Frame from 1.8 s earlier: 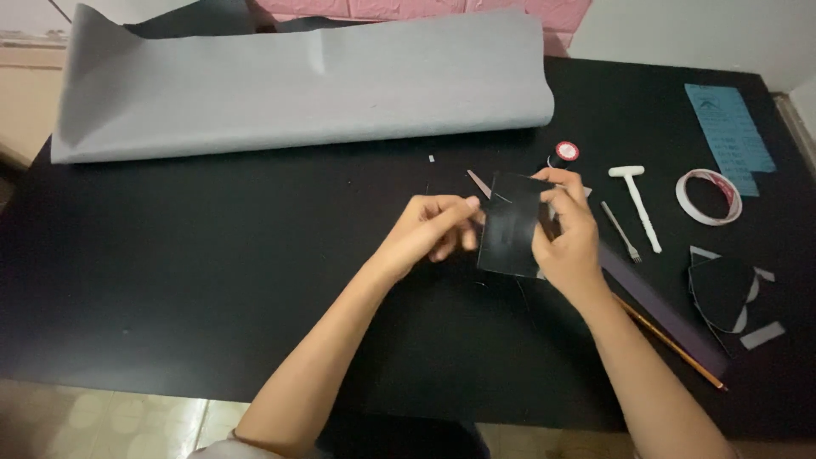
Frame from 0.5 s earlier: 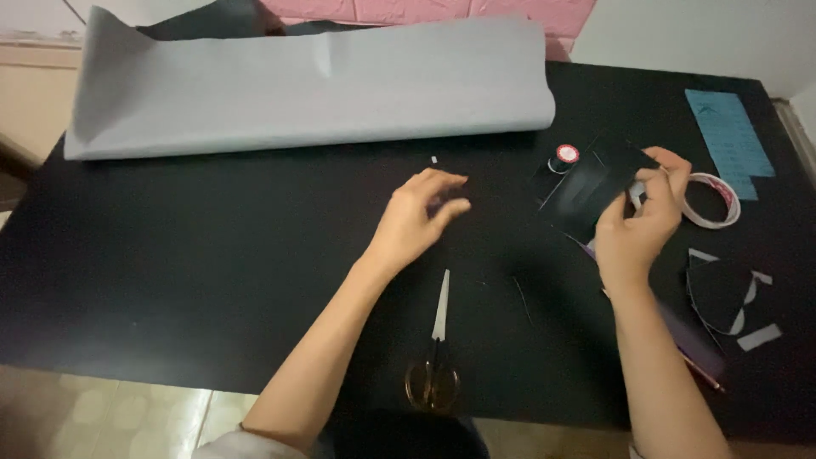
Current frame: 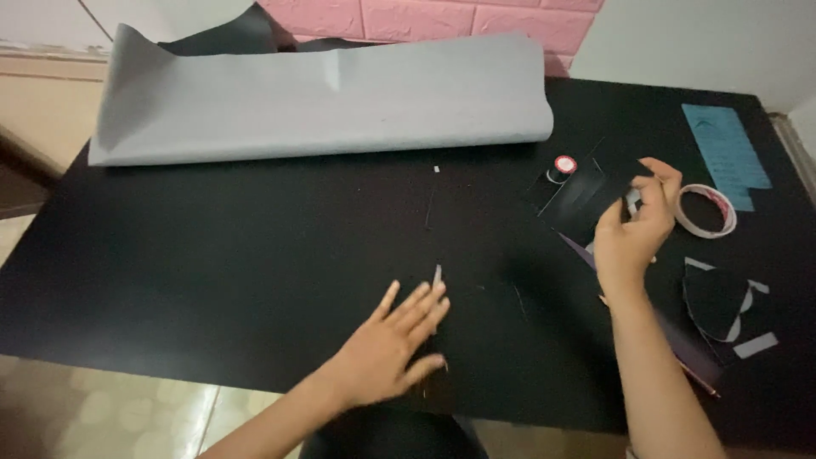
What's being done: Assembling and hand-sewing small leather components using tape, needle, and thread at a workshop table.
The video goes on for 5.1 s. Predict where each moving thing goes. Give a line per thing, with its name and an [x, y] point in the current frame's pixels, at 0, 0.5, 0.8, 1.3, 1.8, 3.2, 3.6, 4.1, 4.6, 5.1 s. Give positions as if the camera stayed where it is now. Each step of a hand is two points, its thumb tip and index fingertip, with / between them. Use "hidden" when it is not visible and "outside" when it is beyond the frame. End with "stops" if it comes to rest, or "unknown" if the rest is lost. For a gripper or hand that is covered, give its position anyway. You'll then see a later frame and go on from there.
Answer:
black leather card holder piece: [587, 198] [544, 218] [510, 236] [514, 231] [493, 233] [489, 244] stops
scissors with amber handles: [433, 334] [422, 223] [415, 207] stops
sewing needle with black thread: hidden hidden hidden [506, 208] [507, 221] [502, 225] stops
left hand: [445, 359]/[450, 300] [437, 217]/[437, 184] [511, 231]/[504, 218] [481, 228]/[470, 249] [483, 224]/[484, 220] [482, 232]/[478, 239] [480, 228]/[476, 232] [471, 233]/[469, 231] stops
right hand: [625, 200]/[620, 196] [567, 214]/[567, 213] [529, 230]/[530, 224] [532, 231]/[534, 222] [512, 226]/[516, 227] [509, 231]/[504, 229] [505, 227]/[510, 230] [497, 231]/[502, 232] [503, 232]/[505, 235] [508, 227]/[509, 232]

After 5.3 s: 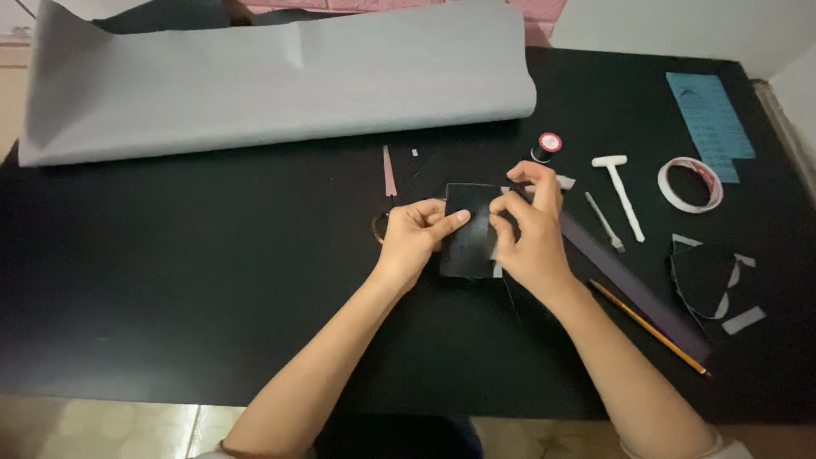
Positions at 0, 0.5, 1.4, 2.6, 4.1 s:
black leather card holder piece: [474, 231] [478, 228] [458, 207] [471, 214] [446, 190]
sewing needle with black thread: [487, 214] [493, 213] [558, 168] [494, 219] [673, 151]
left hand: [459, 220]/[457, 220] [464, 225]/[463, 220] [448, 202]/[434, 189] [462, 207]/[453, 184] [431, 191]/[422, 160]
right hand: [495, 212]/[498, 219] [499, 211]/[498, 216] [606, 160]/[605, 163] [496, 225]/[502, 217] [687, 150]/[671, 149]

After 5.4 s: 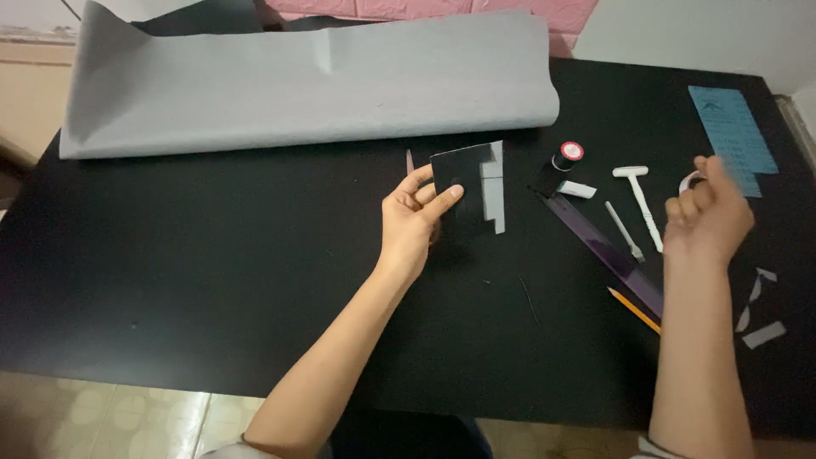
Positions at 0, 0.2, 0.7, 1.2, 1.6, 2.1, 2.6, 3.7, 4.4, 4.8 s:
black leather card holder piece: [469, 191] [469, 191] [483, 205] [500, 221] [502, 226] [512, 229] [515, 229] [517, 225] stops
sewing needle with black thread: [701, 161] [704, 159] [561, 189] [515, 212] [517, 220] [524, 224] [530, 224] [536, 226] stops
left hand: [456, 191]/[449, 166] [453, 189]/[451, 175] [476, 198]/[473, 183] [491, 213]/[470, 173] [491, 216]/[480, 193] [506, 219]/[500, 198] [501, 223]/[495, 199] [505, 224]/[499, 201] stops
right hand: [713, 162]/[703, 162] [720, 157]/[705, 161] [575, 194]/[562, 179] [521, 218]/[515, 214] [521, 227]/[518, 222] [522, 232]/[516, 231] [525, 230]/[512, 222] [532, 226]/[525, 232] [536, 226]/[521, 234] [537, 226]/[522, 243]

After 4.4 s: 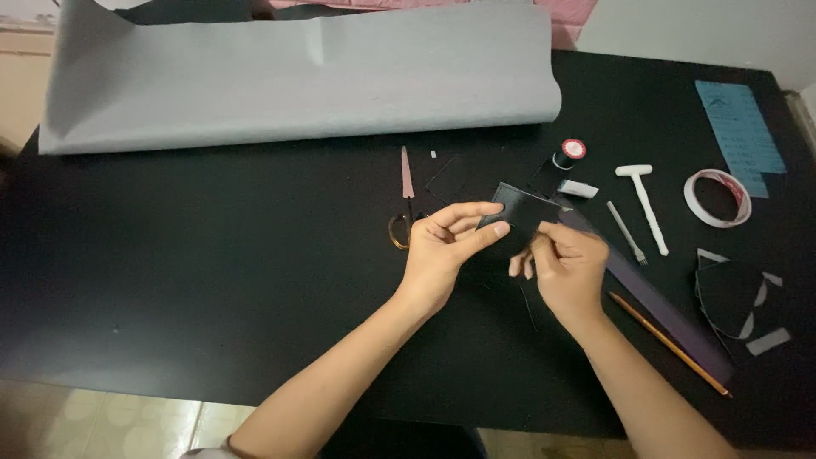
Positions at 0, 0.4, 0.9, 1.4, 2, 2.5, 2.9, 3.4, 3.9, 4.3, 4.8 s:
left hand: [506, 230]/[499, 202] [507, 232]/[500, 206] [510, 233]/[503, 207] [508, 234]/[503, 205] [506, 235]/[502, 207] [518, 245]/[515, 211] [517, 246]/[515, 211] [516, 244]/[515, 210] [515, 244]/[515, 211] [515, 243]/[511, 209] [513, 238]/[507, 208]
right hand: [535, 228]/[519, 237] [536, 229]/[520, 246] [537, 230]/[518, 256] [532, 233]/[514, 249] [532, 235]/[518, 249] [528, 225]/[518, 231] [526, 229]/[518, 233] [522, 230]/[514, 238] [524, 228]/[515, 238] [522, 229]/[513, 234] [525, 230]/[514, 256]

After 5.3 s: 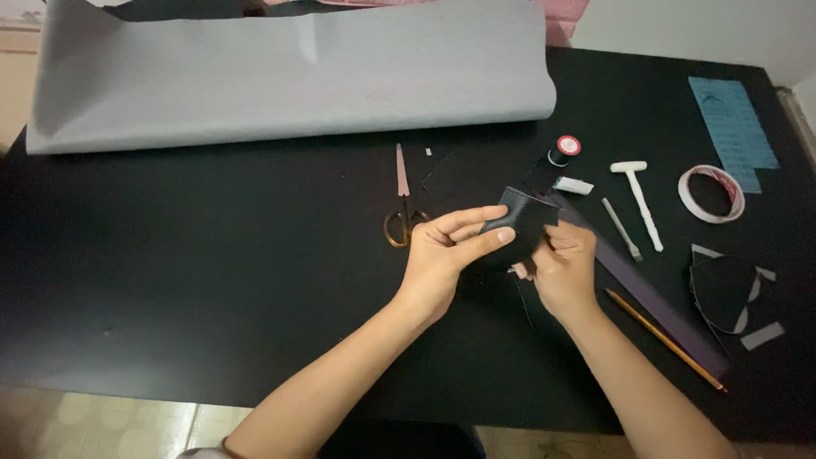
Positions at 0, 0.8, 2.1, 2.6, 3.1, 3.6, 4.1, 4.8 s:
black leather card holder piece: [519, 229] [521, 229] [516, 218] [520, 225] [579, 241] [588, 249] [546, 220] [520, 241]
left hand: [509, 236]/[503, 206] [507, 236]/[505, 207] [501, 232]/[498, 201] [518, 234]/[502, 176] [576, 254]/[567, 206] [588, 262]/[576, 214] [541, 226]/[538, 204] [522, 235]/[526, 228]
right hand: [521, 228]/[520, 255] [519, 228]/[511, 248] [512, 223]/[511, 218] [516, 240]/[512, 223] [548, 275]/[557, 257] [552, 268]/[558, 246] [557, 231]/[547, 227] [544, 236]/[536, 240]

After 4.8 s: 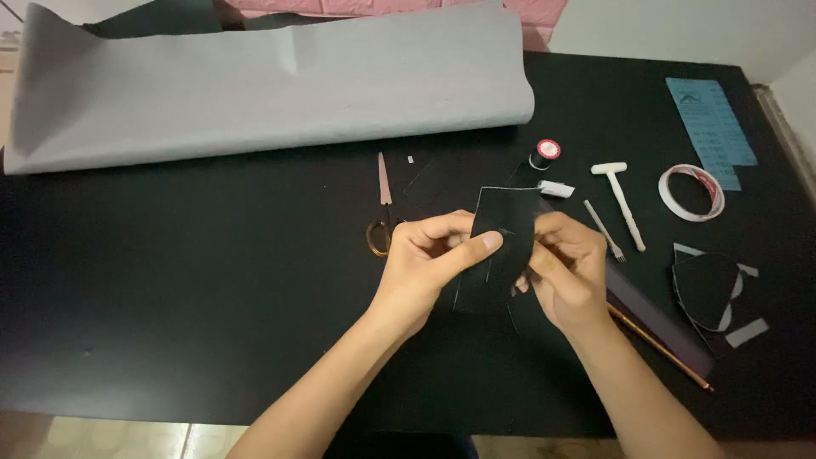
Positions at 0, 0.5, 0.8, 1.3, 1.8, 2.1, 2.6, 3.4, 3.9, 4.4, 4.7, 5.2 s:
left hand: [497, 244]/[501, 236] [509, 246]/[514, 237] [506, 238]/[510, 230] [504, 240]/[508, 230] [509, 246]/[510, 239] [511, 244]/[512, 237] [509, 244]/[511, 236] [514, 242]/[515, 239] [509, 237]/[512, 238] [504, 231]/[504, 231] [508, 232]/[508, 232] [511, 238]/[510, 235]
right hand: [521, 243]/[514, 247] [523, 246]/[517, 251] [526, 242]/[518, 248] [532, 244]/[521, 244] [531, 241]/[519, 242] [532, 238]/[519, 245] [529, 238]/[518, 247] [525, 231]/[519, 242] [530, 221]/[520, 235] [529, 219]/[521, 235] [524, 218]/[523, 234] [520, 220]/[521, 229]

